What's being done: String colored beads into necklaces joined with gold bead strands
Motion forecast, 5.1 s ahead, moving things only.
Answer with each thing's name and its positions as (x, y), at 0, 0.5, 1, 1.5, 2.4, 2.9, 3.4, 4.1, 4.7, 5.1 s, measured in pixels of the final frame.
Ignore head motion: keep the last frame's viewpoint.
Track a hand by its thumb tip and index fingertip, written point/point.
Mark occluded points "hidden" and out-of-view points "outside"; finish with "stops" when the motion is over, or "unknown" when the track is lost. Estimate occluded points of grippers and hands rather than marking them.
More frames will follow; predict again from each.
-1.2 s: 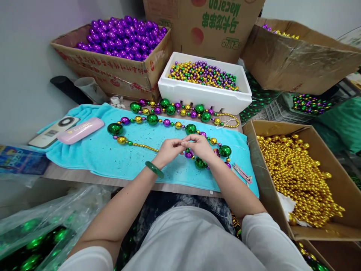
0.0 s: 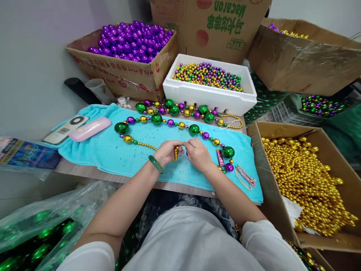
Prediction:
left hand: (184, 144)/(182, 147) (185, 150)/(188, 139) (185, 142)/(185, 146) (185, 151)/(188, 142) (187, 153)/(185, 157) (187, 150)/(184, 153) (186, 154)/(185, 156) (183, 151)/(186, 152) (187, 159)/(187, 164) (184, 152)/(184, 157)
right hand: (187, 148)/(181, 146) (187, 146)/(191, 147) (188, 147)/(184, 148) (188, 154)/(189, 154) (189, 148)/(187, 150) (186, 161)/(184, 162) (189, 156)/(183, 153) (186, 154)/(183, 154) (199, 149)/(200, 150) (196, 147)/(199, 147)

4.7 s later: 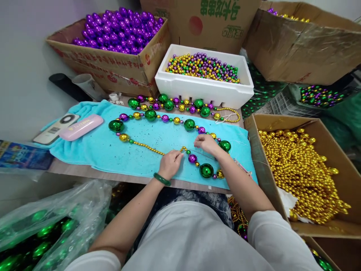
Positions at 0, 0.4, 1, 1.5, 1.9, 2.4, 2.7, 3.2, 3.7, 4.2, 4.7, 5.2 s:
left hand: (183, 154)/(183, 159) (179, 148)/(179, 153) (183, 147)/(180, 153) (187, 152)/(187, 153) (173, 145)/(174, 148) (172, 148)/(172, 150) (172, 147)/(173, 151) (173, 148)/(173, 152) (185, 156)/(182, 165) (192, 158)/(191, 161) (190, 157)/(190, 161) (186, 154)/(186, 158)
right hand: (195, 144)/(196, 145) (191, 142)/(194, 142) (189, 141)/(195, 139) (187, 142)/(192, 142) (187, 145)/(192, 144) (185, 146)/(189, 145) (185, 146)/(190, 145) (186, 147)/(191, 147) (188, 146)/(193, 144) (189, 143)/(192, 143) stops

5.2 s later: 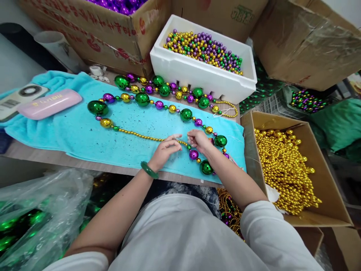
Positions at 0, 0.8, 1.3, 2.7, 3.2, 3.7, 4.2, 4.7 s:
left hand: (182, 146)/(181, 151) (184, 144)/(182, 147) (188, 151)/(185, 153) (182, 146)/(184, 148) (178, 149)/(179, 153) (181, 149)/(183, 153) (178, 147)/(178, 149) (180, 140)/(179, 143)
right hand: (186, 134)/(191, 134) (184, 133)/(191, 132) (181, 136)/(184, 138) (183, 154)/(183, 151) (190, 142)/(192, 144) (182, 137)/(186, 138) (189, 134)/(194, 134) (192, 139)/(193, 141)

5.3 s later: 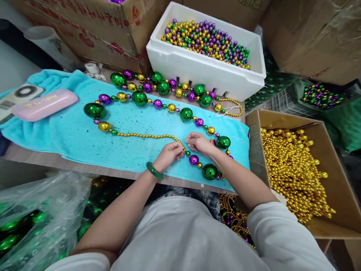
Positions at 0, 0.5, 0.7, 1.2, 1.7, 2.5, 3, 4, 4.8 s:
left hand: (186, 148)/(182, 153) (183, 144)/(185, 146) (184, 142)/(186, 143) (190, 144)/(191, 143) (191, 144)/(189, 148) (190, 143)/(188, 144) (185, 143)/(190, 140) (178, 148)/(180, 148) (187, 144)/(186, 146)
right hand: (184, 142)/(188, 141) (192, 139)/(192, 141) (192, 140)/(190, 142) (189, 140)/(186, 142) (187, 137)/(184, 139) (192, 146)/(189, 148) (189, 142)/(185, 141) (197, 140)/(198, 141) (190, 141)/(191, 142)

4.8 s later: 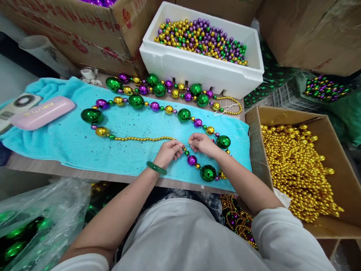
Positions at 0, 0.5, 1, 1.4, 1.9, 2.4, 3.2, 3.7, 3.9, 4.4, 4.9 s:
green, purple and gold bead necklace: (169, 110) (169, 109) (170, 110) (170, 110) (170, 109) (170, 110) (170, 110) (170, 110) (169, 109) (173, 111) (191, 120)
left hand: (185, 145)/(184, 148) (189, 143)/(189, 146) (188, 143)/(188, 144) (187, 144)/(186, 143) (185, 143)/(188, 138) (186, 143)/(189, 137) (178, 150)/(180, 152) (178, 135)/(177, 138) (182, 137)/(178, 140) (186, 135)/(188, 130) (190, 143)/(183, 140)
right hand: (188, 142)/(189, 144) (192, 136)/(188, 138) (189, 143)/(189, 143) (188, 149)/(186, 151) (186, 145)/(182, 143) (183, 146)/(182, 144) (204, 141)/(201, 140) (191, 136)/(193, 135) (187, 140)/(191, 139) (184, 137)/(187, 139) (250, 119)/(245, 115)

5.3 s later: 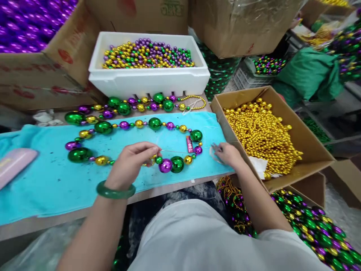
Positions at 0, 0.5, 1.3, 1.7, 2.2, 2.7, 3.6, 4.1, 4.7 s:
small pink thread snips: (217, 152) (206, 146) (183, 159) (182, 158) (183, 157) (183, 158) (179, 150) (221, 152) (215, 156)
left hand: (158, 149)/(158, 151) (163, 147)/(163, 149) (167, 145)/(169, 147) (170, 146)/(171, 149) (173, 146)/(173, 150) (172, 148)/(173, 151) (177, 151)/(178, 155) (168, 146)/(169, 147) (163, 149)/(163, 142)
right hand: (216, 152)/(218, 152) (202, 145)/(199, 139) (177, 154)/(172, 156) (175, 156)/(171, 155) (177, 156)/(174, 154) (175, 156)/(173, 155) (183, 152)/(171, 147) (216, 156)/(218, 154) (164, 164)/(166, 160)

